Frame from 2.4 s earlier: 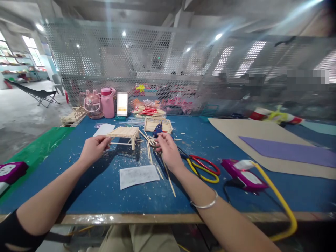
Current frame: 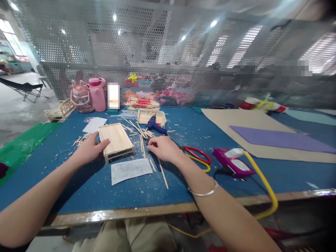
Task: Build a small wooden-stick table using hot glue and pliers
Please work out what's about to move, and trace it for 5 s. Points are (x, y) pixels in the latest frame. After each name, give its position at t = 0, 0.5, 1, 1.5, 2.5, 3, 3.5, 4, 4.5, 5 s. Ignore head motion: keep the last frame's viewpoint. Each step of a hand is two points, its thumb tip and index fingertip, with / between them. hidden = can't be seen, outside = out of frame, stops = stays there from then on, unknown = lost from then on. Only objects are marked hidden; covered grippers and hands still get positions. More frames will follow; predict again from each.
thin wooden stick: (143, 147) (140, 147) (151, 138) (138, 128) (118, 144) (114, 148) (115, 150) (114, 150) (109, 150) (109, 144)
left hand: (111, 141)/(102, 132) (111, 141)/(99, 130) (111, 141)/(104, 131) (110, 140)/(106, 123) (99, 145)/(103, 145) (110, 150)/(114, 146) (113, 151)/(117, 149) (113, 151)/(117, 149) (97, 153)/(100, 151) (97, 149)/(99, 149)
right hand: (148, 148)/(150, 150) (146, 153)/(146, 155) (150, 138)/(150, 142) (149, 134)/(148, 135) (138, 143)/(136, 146) (153, 144)/(145, 135) (135, 147)/(133, 147) (132, 147)/(129, 147) (131, 147)/(127, 148) (144, 132)/(143, 126)

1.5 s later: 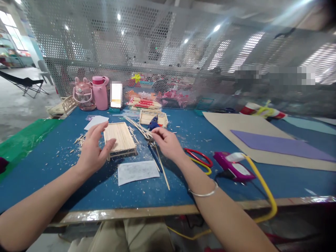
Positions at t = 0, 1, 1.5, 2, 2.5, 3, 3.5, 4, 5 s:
thin wooden stick: (141, 128) (121, 143) (116, 148) (117, 149) (117, 150) (111, 149) (111, 143) (110, 99) (129, 123)
blue-handled cutting pliers: (152, 149) (152, 149) (152, 149) (152, 149) (152, 149) (152, 149) (152, 149) (153, 148) (146, 131)
left hand: (113, 139)/(110, 122) (102, 144)/(106, 144) (113, 149)/(116, 145) (115, 150)/(119, 148) (116, 150)/(119, 149) (99, 152)/(102, 150) (100, 147)/(101, 148) (117, 118)/(115, 119) (140, 121)/(139, 124)
right hand: (152, 134)/(151, 136) (141, 143)/(138, 146) (156, 145)/(148, 135) (138, 148)/(136, 147) (135, 147)/(131, 147) (133, 147)/(129, 148) (147, 133)/(147, 126) (148, 148)/(155, 152) (145, 137)/(136, 129)

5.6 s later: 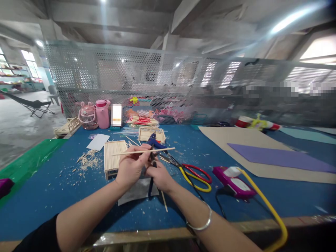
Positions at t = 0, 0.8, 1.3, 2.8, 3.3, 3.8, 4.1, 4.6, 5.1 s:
thin wooden stick: (144, 151) (147, 153) (150, 153) (140, 148) (138, 149) (135, 150) (125, 147) (122, 162) (123, 167)
blue-handled cutting pliers: (152, 167) (155, 157) (146, 161) (146, 157) (144, 156) (143, 156) (149, 155) (143, 161) hidden
left hand: (149, 150)/(147, 153) (151, 161)/(147, 159) (151, 164)/(146, 161) (136, 156)/(138, 160) (135, 155)/(139, 160) (134, 153)/(137, 162) (125, 148)/(131, 153) (119, 163)/(123, 159) (119, 166)/(122, 169)
right hand: (142, 167)/(138, 156) (150, 161)/(148, 149) (146, 168)/(144, 148) (152, 168)/(141, 152) (150, 168)/(140, 155) (147, 167)/(139, 159) (147, 161)/(149, 159) (137, 164)/(138, 152) (129, 168)/(125, 167)

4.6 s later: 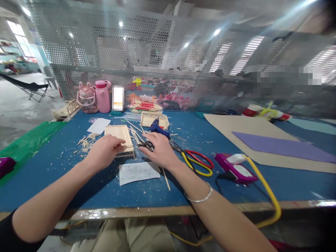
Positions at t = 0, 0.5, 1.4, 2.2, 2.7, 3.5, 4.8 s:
thin wooden stick: (125, 146) (125, 150) (119, 151) (120, 147) (125, 135) hidden (131, 145)
blue-handled cutting pliers: (147, 145) hidden hidden hidden hidden (148, 130) (141, 145)
left hand: (122, 146)/(125, 143) (121, 150)/(124, 152) (108, 151)/(107, 152) (110, 140)/(108, 135) (125, 126)/(129, 133) (135, 146)/(139, 152) (132, 143)/(131, 154)
right hand: (140, 148)/(142, 136) (131, 151)/(128, 150) (133, 151)/(128, 150) (132, 149)/(131, 151) (143, 144)/(141, 144) (157, 136)/(161, 140) (153, 157)/(139, 140)

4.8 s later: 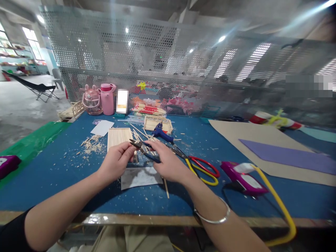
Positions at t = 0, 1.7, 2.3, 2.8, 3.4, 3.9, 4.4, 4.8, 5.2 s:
thin wooden stick: (134, 149) (119, 150) (122, 153) (123, 154) (121, 153) (121, 153) (126, 149) (137, 143) (135, 141)
blue-handled cutting pliers: (144, 149) (155, 146) hidden hidden hidden hidden hidden hidden (150, 149)
left hand: (135, 147)/(134, 158) (123, 135)/(127, 140) (114, 150)/(109, 149) (113, 154)/(111, 156) (108, 143)/(107, 146) (109, 153)/(104, 159) (118, 140)/(115, 145) (135, 138)/(140, 143) (136, 144)/(141, 148)
right hand: (156, 163)/(142, 144) (150, 152)/(159, 143) (135, 157)/(133, 153) (134, 156)/(132, 150) (133, 155)/(131, 154) (133, 154)/(131, 154) (134, 154)/(134, 155) (143, 150)/(142, 150) (154, 150)/(156, 155)

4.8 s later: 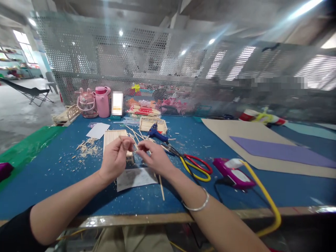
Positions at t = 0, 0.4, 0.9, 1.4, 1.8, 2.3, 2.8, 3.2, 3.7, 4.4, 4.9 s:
thin wooden stick: (132, 144) (130, 142) (127, 136) (130, 141) (137, 145) (129, 140) (130, 143) (131, 143) (131, 144) (130, 143) (127, 143)
blue-handled cutting pliers: hidden (146, 150) (157, 132) (148, 136) (149, 138) (143, 142) (143, 146) (143, 147) (143, 147) (141, 146) (152, 141)
left hand: (129, 139)/(135, 144) (131, 145)/(137, 149) (128, 136)/(133, 146) (140, 148)/(130, 155) (134, 146)/(138, 164) (130, 143)/(136, 142) (132, 146)/(131, 156) (132, 146)/(131, 157) (132, 147)/(131, 158) (132, 144)/(130, 158) (127, 139)/(134, 143)
right hand: (139, 150)/(137, 150) (150, 151)/(152, 155) (158, 138)/(162, 147) (140, 168)/(136, 151) (149, 169)/(134, 135) (157, 161)/(142, 133) (157, 164)/(140, 133) (156, 164)/(139, 134) (156, 165)/(139, 136) (150, 158)/(141, 132) (154, 152)/(148, 134)

